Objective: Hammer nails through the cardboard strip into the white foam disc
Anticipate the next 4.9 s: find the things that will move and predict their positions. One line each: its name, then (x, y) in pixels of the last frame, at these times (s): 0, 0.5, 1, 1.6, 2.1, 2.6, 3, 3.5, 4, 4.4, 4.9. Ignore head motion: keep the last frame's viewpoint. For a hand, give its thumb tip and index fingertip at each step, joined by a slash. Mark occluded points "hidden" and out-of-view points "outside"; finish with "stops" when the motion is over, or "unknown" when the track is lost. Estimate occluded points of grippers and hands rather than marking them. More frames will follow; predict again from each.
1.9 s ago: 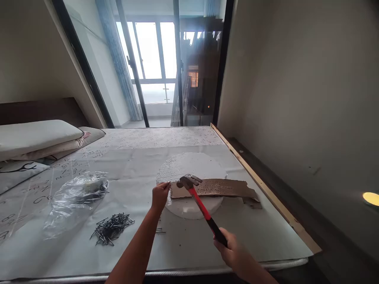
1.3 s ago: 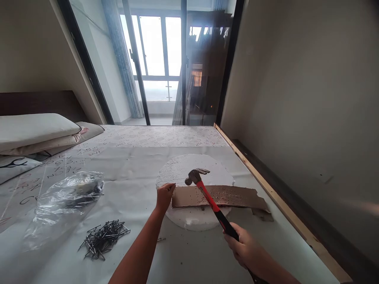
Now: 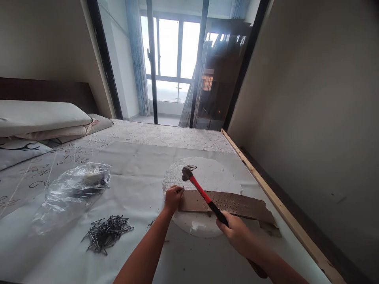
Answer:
claw hammer with red and black handle: (212, 205) (210, 208) (210, 206) (209, 215) (218, 227) (220, 229) (227, 226) (224, 220) (220, 219) stops
thin metal nail: hidden hidden hidden hidden hidden (161, 225) (163, 202) (185, 190) stops
left hand: (183, 190)/(185, 191) (182, 191)/(184, 193) (182, 192)/(185, 194) (158, 184)/(159, 180) (154, 227)/(157, 230) (158, 227)/(160, 230) (162, 206)/(165, 205) (185, 189)/(187, 189) stops
right hand: (216, 223)/(217, 227) (215, 224)/(215, 227) (213, 225)/(213, 228) (213, 232)/(216, 236) (215, 240)/(219, 250) (217, 243)/(219, 248) (224, 239)/(224, 244) (223, 236)/(223, 243) (219, 236)/(219, 242) (218, 238)/(220, 246) (218, 237)/(218, 243)

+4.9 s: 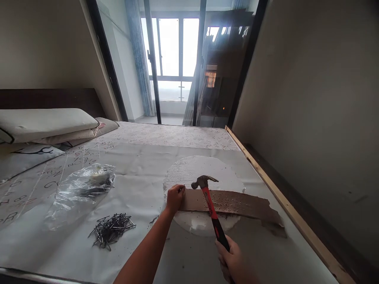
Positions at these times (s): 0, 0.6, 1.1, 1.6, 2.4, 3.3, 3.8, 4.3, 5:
claw hammer with red and black handle: (215, 219) (214, 219) (210, 212) (213, 204) (212, 203) (211, 217) (219, 230) (226, 231) (227, 229)
thin metal nail: hidden hidden hidden hidden hidden hidden hidden (154, 221) (163, 204)
left hand: (184, 188)/(186, 188) (185, 188)/(188, 189) (185, 189)/(187, 189) (185, 189)/(188, 190) (184, 190)/(187, 191) (152, 197)/(152, 197) (157, 217)/(157, 214) (150, 226)/(153, 225) (162, 208)/(166, 206)
right hand: (213, 237)/(215, 242) (213, 238)/(216, 245) (214, 230)/(217, 235) (215, 223)/(216, 225) (213, 223)/(214, 226) (208, 235)/(212, 242) (217, 248)/(219, 253) (225, 248)/(225, 251) (225, 245)/(223, 248)

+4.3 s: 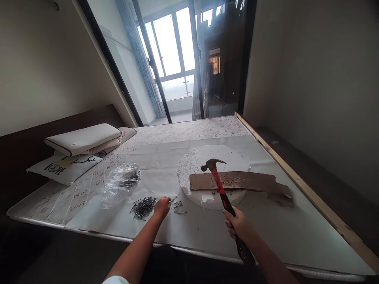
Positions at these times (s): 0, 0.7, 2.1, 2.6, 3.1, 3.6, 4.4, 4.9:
claw hammer with red and black handle: (224, 198) (225, 197) (220, 191) (217, 190) (212, 186) (210, 185) (212, 183) (216, 191)
thin metal nail: (173, 200) (177, 185) (195, 171) (195, 173) (195, 174) (195, 175) hidden hidden
left hand: (170, 203)/(172, 202) (176, 188)/(179, 187) (196, 171)/(197, 172) (196, 173)/(198, 174) (195, 174)/(197, 176) (195, 175)/(198, 176) (191, 175)/(194, 170) (169, 184)/(171, 184)
right hand: (222, 209)/(225, 213) (222, 206)/(223, 210) (219, 205)/(222, 211) (218, 203)/(221, 210) (214, 198)/(219, 204) stops

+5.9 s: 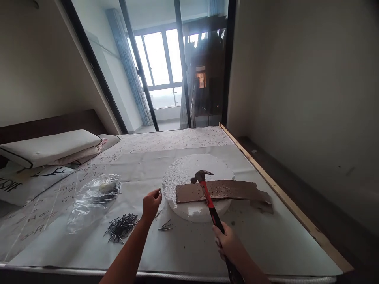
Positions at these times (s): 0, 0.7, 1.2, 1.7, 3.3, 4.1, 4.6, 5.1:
claw hammer with red and black handle: (213, 211) (212, 207) (210, 209) hidden (202, 195) (200, 207) (211, 210) (215, 209)
thin metal nail: (160, 191) (184, 184) (185, 185) (185, 186) (185, 186) hidden hidden hidden
left hand: (161, 194)/(162, 190) (185, 184)/(186, 183) (185, 185)/(187, 184) (185, 186)/(188, 185) (184, 188)/(187, 188) (152, 190)/(155, 189) unknown

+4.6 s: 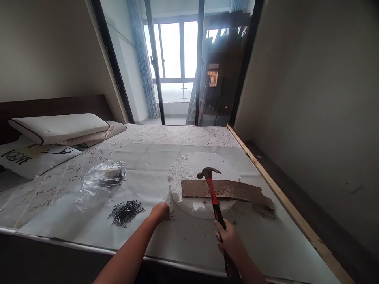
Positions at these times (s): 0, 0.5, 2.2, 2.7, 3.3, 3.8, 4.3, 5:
claw hammer with red and black handle: (216, 206) (221, 205) (227, 203) (221, 204) (216, 202) (213, 191) stops
thin metal nail: hidden (172, 184) (195, 177) (193, 178) (192, 179) stops
right hand: (213, 219)/(213, 223) (217, 217)/(217, 222) (226, 217)/(226, 225) (219, 219)/(220, 227) (216, 216)/(217, 225) (215, 207)/(217, 212) stops

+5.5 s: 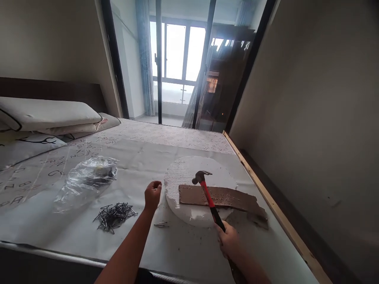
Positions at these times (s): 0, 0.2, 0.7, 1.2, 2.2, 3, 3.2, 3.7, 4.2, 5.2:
claw hammer with red and black handle: (213, 208) (216, 215) (222, 217) (227, 215) (219, 213) (218, 201) (216, 205) (222, 198) (219, 207) (225, 215)
thin metal nail: hidden hidden hidden (175, 183) (193, 184) (193, 185) (193, 187) hidden hidden hidden
left hand: (162, 185)/(163, 184) (162, 211)/(163, 213) (162, 222)/(163, 227) (177, 187)/(177, 184) (194, 185)/(196, 185) (193, 186)/(196, 186) (193, 187)/(196, 187) (190, 187)/(194, 181) (163, 198)/(167, 197) (191, 182)/(192, 184)
right hand: (213, 223)/(213, 229) (214, 230)/(214, 238) (220, 233)/(218, 237) (224, 231)/(222, 236) (219, 231)/(218, 237) (221, 218)/(221, 225) (220, 219)/(221, 225) (224, 214)/(223, 219) (218, 223)/(217, 230) (224, 230)/(223, 236)

